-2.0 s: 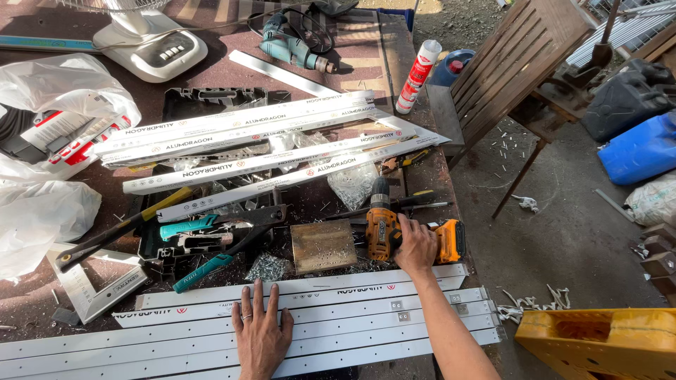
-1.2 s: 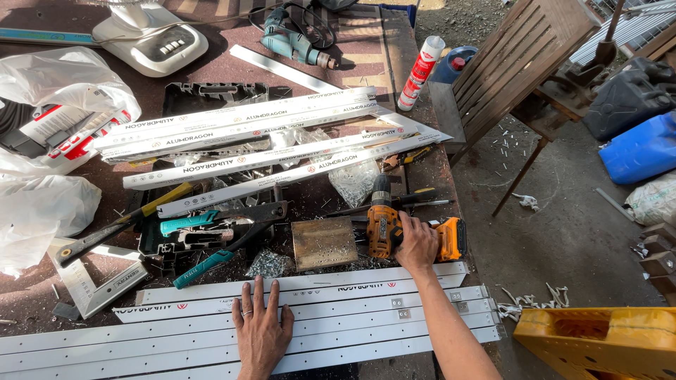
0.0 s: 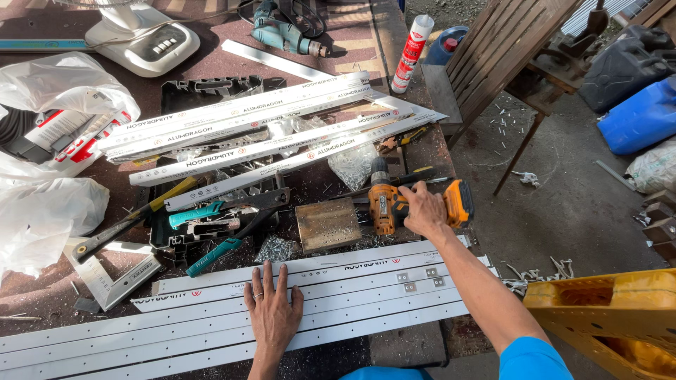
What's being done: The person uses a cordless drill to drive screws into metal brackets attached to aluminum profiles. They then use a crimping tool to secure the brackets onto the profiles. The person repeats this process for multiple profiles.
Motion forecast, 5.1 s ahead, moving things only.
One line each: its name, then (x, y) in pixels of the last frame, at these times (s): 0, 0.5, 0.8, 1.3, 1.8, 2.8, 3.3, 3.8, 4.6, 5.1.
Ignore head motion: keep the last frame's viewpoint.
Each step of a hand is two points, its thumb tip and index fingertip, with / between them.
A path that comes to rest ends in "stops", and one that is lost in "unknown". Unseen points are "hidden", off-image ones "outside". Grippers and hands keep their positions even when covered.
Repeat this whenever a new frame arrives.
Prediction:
orange cordless drill: (386, 206) (480, 244) (575, 358) outside outside outside outside outside outside outside
long white aluminum profile with holes: (248, 351) (248, 351) (248, 351) (248, 351) (248, 351) (360, 378) outside outside outside outside
small metal angle bracket: hidden (443, 200) (443, 200) hidden hidden hidden hidden hidden (504, 345) (503, 349)
left hand: (296, 288)/(282, 266) (291, 287)/(279, 267) (344, 297)/(345, 281) (446, 206)/(455, 198) (486, 301)/(505, 292) (510, 335)/(512, 337) (487, 336)/(493, 339) (480, 344)/(483, 340) (478, 357)/(488, 347) (479, 362)/(492, 351)
right hand: (413, 215)/(402, 190) (455, 257)/(474, 235) (529, 359)/(534, 332) outside outside outside outside outside outside outside

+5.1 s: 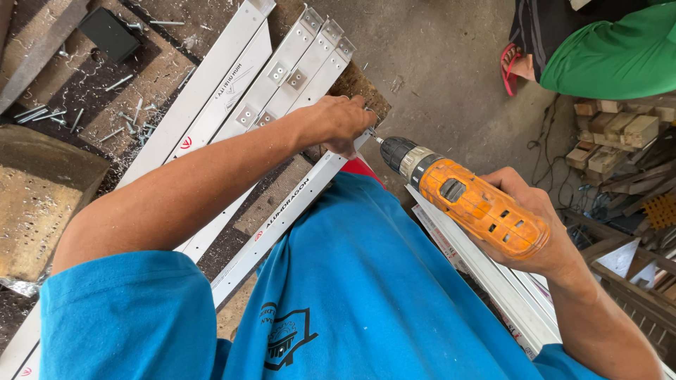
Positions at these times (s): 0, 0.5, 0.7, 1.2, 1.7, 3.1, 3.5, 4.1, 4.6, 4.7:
orange cordless drill: (463, 197) (456, 193) (452, 191) (446, 187) (442, 197) (448, 180) (458, 172) (446, 163) (439, 168) (438, 166)
long white aluminum profile with holes: (262, 242) (258, 241) (257, 242) (260, 239) (263, 247) (265, 241) (270, 239) (274, 237) (279, 229) (278, 229)
left hand: (351, 160)/(364, 128) (352, 158)/(355, 137) (352, 157)/(355, 137) (350, 151)/(354, 136) (351, 157)/(359, 143) (354, 151)/(360, 127) (356, 154)/(362, 130) (356, 149)/(366, 126) (357, 139)/(364, 122) (356, 138)/(363, 121)
right hand: (459, 223)/(464, 195) (457, 216)/(455, 191) (454, 217)/(455, 191) (447, 208)/(454, 186) (450, 218)/(464, 191) (451, 199)/(468, 179) (465, 211)/(466, 187) (456, 199)/(465, 177) (448, 193)/(464, 168) (443, 190)/(462, 170)

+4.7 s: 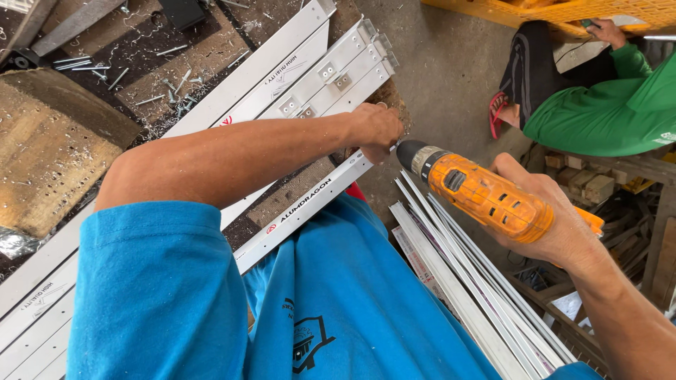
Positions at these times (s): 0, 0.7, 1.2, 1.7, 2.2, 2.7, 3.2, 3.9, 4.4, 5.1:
orange cordless drill: (471, 188) (472, 183) (566, 212) (562, 133) (113, 253) outside outside outside outside outside
long white aluminum profile with holes: (269, 235) (274, 232) (265, 224) (151, 292) stops
small metal angle bracket: (393, 148) (394, 144) (360, 136) (307, 122) outside outside outside outside outside outside
left hand: (378, 154)/(384, 140) (378, 151)/(384, 139) (384, 143)/(381, 137) (299, 136)/(305, 107) outside outside (1, 201)/outside outside outside outside
right hand: (471, 211)/(495, 194) (478, 206)/(501, 184) (552, 246)/(561, 222) (515, 184)/(506, 148) (176, 281)/(110, 274) outside outside outside outside outside

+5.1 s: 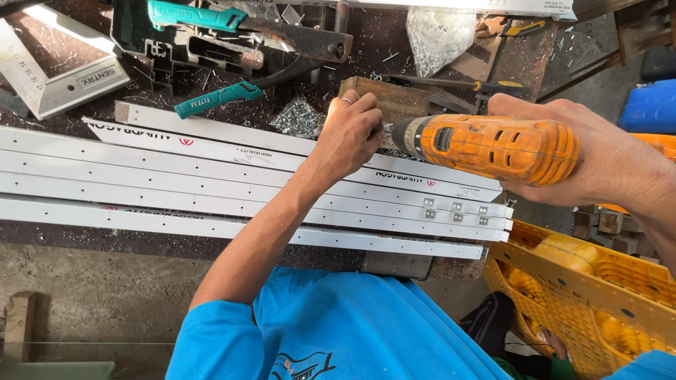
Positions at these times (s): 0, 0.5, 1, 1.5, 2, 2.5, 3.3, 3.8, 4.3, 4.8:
orange cordless drill: (481, 145) (477, 145) (478, 144) (475, 145) (474, 142) (471, 141) (539, 167) (531, 171) (499, 156) (486, 146)
small metal angle bracket: (386, 132) (387, 132) (387, 133) (387, 133) (387, 132) (387, 132) (372, 126) (380, 138) stops
left hand: (381, 132)/(375, 132) (381, 129)/(375, 132) (384, 130)/(377, 131) (382, 131)/(376, 132) (383, 130)/(378, 129) (383, 132)/(378, 131) (371, 126)/(368, 114) (374, 146)/(373, 140) (378, 150)/(378, 142) (379, 149)/(380, 141)
right hand: (496, 188)/(503, 143) (497, 185)/(503, 143) (488, 185)/(504, 147) (486, 189)/(504, 150) (491, 187)/(503, 144) (490, 187)/(500, 143) (560, 224)/(548, 194) (543, 223)/(539, 195) (516, 206)/(510, 184) (506, 196)/(507, 163)

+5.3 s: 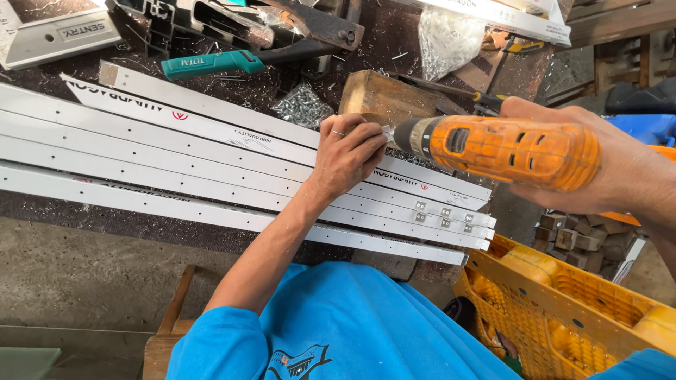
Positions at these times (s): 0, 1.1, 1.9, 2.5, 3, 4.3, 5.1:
orange cordless drill: (491, 148) (491, 157) (486, 153) (482, 154) (483, 153) (481, 152) (469, 153)
right hand: (506, 192)/(515, 145) (508, 186)/(497, 148) (514, 182)/(508, 142) (511, 187)/(513, 143) (507, 186)/(509, 146) (501, 187)/(506, 140) (491, 188)/(500, 144)

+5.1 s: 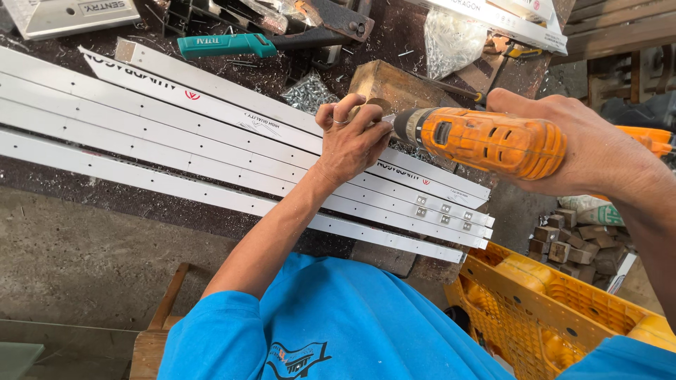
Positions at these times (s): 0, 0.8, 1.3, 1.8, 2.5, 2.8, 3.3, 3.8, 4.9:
orange cordless drill: (475, 138) (562, 127) (473, 128) (468, 121) stops
small metal angle bracket: (388, 121) (337, 154) (331, 160) hidden hidden hidden hidden hidden hidden
teal-handled rivet crimping tool: (283, 23) (283, 23) (283, 23) (283, 23) (283, 23) (283, 23) (283, 23) outside (549, 332)
small silver rivets: hidden hidden hidden hidden hidden hidden outside (170, 134) (440, 219)
left hand: (392, 135)/(391, 129) (338, 158)/(340, 153) (330, 154)/(323, 149) (459, 30)/(461, 33) (458, 36)/(449, 41) (461, 32)/(462, 33) outside (158, 128)/(165, 114) (438, 229)/(438, 219)
right hand: (496, 175)/(505, 132) (546, 174)/(584, 129) (487, 153)/(508, 120) (486, 156)/(515, 123) (509, 159)/(524, 147) (508, 164)/(522, 153) (485, 160)/(492, 147) outside (541, 346)/(536, 349)

